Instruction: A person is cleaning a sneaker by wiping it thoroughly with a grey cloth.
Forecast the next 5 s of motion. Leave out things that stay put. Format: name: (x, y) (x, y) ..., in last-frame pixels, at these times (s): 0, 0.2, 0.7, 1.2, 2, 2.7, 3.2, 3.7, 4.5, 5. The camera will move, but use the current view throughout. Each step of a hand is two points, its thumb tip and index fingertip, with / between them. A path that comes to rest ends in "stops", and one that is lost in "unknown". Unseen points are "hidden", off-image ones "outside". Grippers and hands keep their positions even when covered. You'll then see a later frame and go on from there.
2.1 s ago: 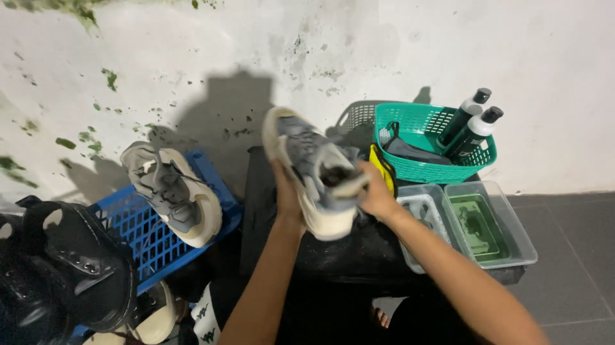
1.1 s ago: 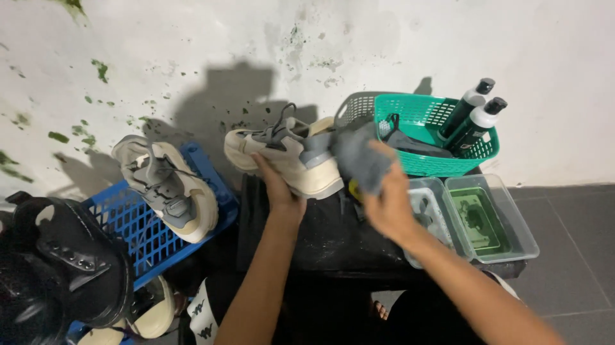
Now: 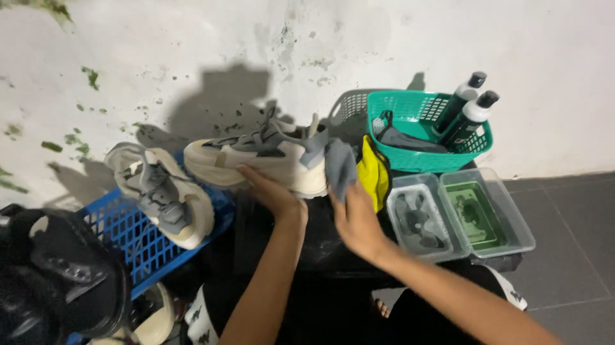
grey and cream sneaker: (259, 161) (256, 163) (283, 159) (274, 162) (281, 165) (282, 166) (286, 168) (290, 168) (302, 180) (298, 176)
grey wiping cloth: (340, 169) (320, 192) (324, 194) (328, 188) (364, 178) (331, 193) (360, 172) (321, 181) (356, 196) (327, 196)
left hand: (238, 155)/(244, 167) (233, 149)/(240, 163) (253, 141)/(273, 150) (247, 147)/(263, 165) (248, 151)/(258, 164) (269, 152)/(248, 175) (272, 152)/(251, 174) (293, 165)/(268, 176) (284, 167)/(268, 176) (286, 167)/(268, 175)
right hand: (337, 194)/(329, 193) (329, 211)/(318, 203) (328, 221)/(325, 214) (334, 211)/(328, 202) (365, 162)/(368, 182) (350, 209)/(343, 205) (365, 181)/(366, 184) (329, 188)/(330, 189) (363, 208)/(354, 196) (340, 213)/(326, 198)

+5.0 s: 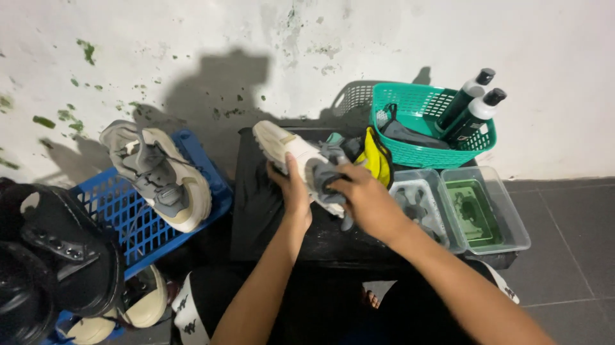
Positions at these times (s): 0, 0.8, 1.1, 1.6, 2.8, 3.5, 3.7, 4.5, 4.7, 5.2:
grey and cream sneaker: (302, 163) (308, 170) (306, 164) (308, 169) (311, 168) (308, 165) (310, 167) stops
grey wiping cloth: (331, 184) (344, 182) (326, 190) (339, 190) (340, 183) (330, 220) (349, 228) (348, 203) (340, 201) (353, 202)
right hand: (343, 202)/(330, 187) (348, 197)/(345, 184) (345, 209)/(327, 194) (348, 203)/(333, 184) (347, 204)/(336, 184) (344, 229)/(327, 218) (358, 238)/(342, 228) (350, 210)/(340, 199) (346, 208)/(337, 201) (359, 212)/(348, 198)

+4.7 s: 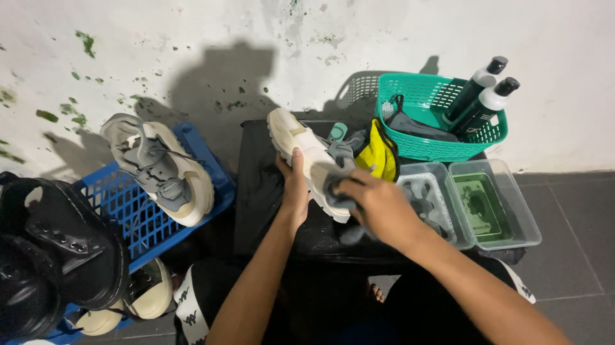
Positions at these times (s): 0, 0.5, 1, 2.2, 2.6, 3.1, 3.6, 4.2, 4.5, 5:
grey wiping cloth: (343, 195) (356, 195) (345, 196) (348, 188) (346, 194) (350, 183) (343, 199) (384, 166) (329, 173) (326, 192)
left hand: (297, 144)/(282, 147) (295, 147)/(281, 152) (298, 143)/(281, 148) (299, 146)/(282, 150) (299, 146)/(284, 150) (301, 152)/(287, 150) (300, 145)/(283, 147) (303, 148)/(285, 148) (303, 149)/(287, 151) (311, 151)/(293, 141)
right hand: (348, 201)/(340, 194) (362, 206)/(351, 191) (353, 208)/(339, 191) (356, 206)/(340, 186) (354, 210)/(341, 191) (352, 186)/(344, 172) (357, 214)/(340, 204) (385, 170)/(383, 153) (343, 180)/(335, 157) (345, 193)/(322, 178)

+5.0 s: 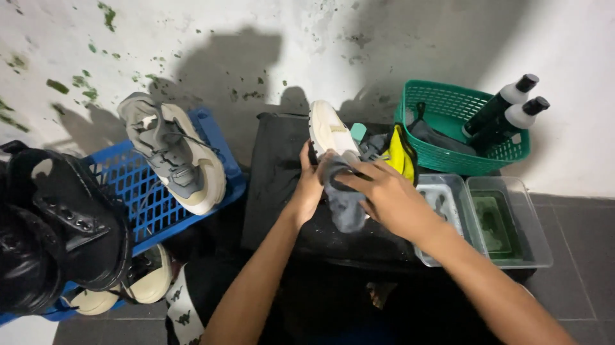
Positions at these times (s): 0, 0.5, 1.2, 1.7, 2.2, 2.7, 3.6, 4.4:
grey and cream sneaker: (336, 155) (338, 167) (356, 186) (349, 189) (343, 169) (358, 194) (344, 185) (354, 214)
grey wiping cloth: (343, 194) (363, 217) (343, 118) (331, 162) (345, 233) (342, 166) (328, 200) (388, 117)
left hand: (330, 151)/(311, 139) (332, 140)/(312, 135) (355, 209)/(325, 148) (306, 123)/(340, 153) (327, 141)/(349, 164) (320, 149)/(350, 151) (351, 169)/(342, 166) (349, 175)/(344, 177)
right hand: (362, 196)/(341, 180) (386, 216)/(358, 201) (360, 119)/(345, 111) (354, 175)/(332, 162) (373, 241)/(340, 235) (364, 179)/(343, 154) (349, 205)/(328, 205) (399, 129)/(387, 106)

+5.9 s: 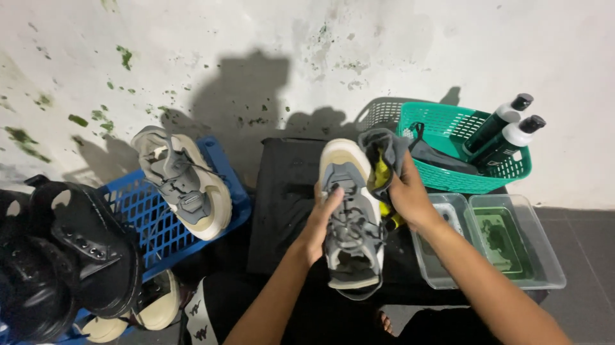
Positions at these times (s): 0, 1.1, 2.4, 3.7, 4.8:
grey and cream sneaker: (350, 217) (338, 211) (334, 200) (329, 184) (304, 171)
grey wiping cloth: (383, 160) (360, 176) (380, 171) (381, 181) (365, 212)
left hand: (357, 185)/(329, 170) (308, 162)/(333, 173) (308, 164)/(330, 161) (294, 166)/(321, 159) (288, 151)/(283, 168)
right hand: (384, 160)/(384, 137) (373, 196)/(356, 184) (381, 193)/(375, 185) (379, 201)/(372, 205) (359, 224)/(358, 210)

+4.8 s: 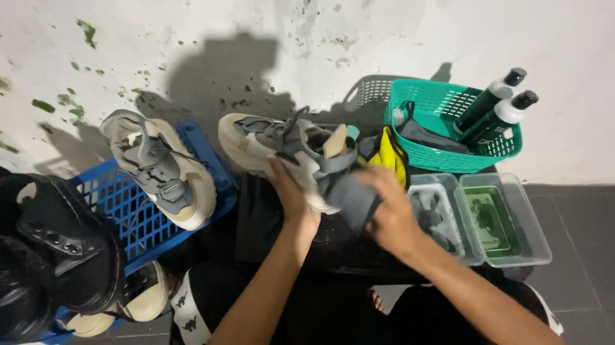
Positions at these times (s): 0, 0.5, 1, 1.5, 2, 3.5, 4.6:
grey and cream sneaker: (288, 158) (292, 160) (292, 159) (295, 165) (306, 172) (325, 173) (330, 188)
grey wiping cloth: (354, 200) (344, 232) (352, 208) (366, 184) (348, 194) (317, 185) (315, 131)
left hand: (270, 138)/(266, 156) (269, 147)/(273, 150) (274, 150)/(284, 159) (283, 156)/(275, 181) (303, 166)/(284, 175) (302, 146)/(301, 155) (337, 219)/(306, 154)
right hand: (347, 213)/(347, 198) (351, 222)/(349, 212) (352, 207)/(351, 201) (364, 194)/(363, 187) (353, 195)/(364, 204) (331, 188)/(334, 193) (329, 141)/(324, 139)

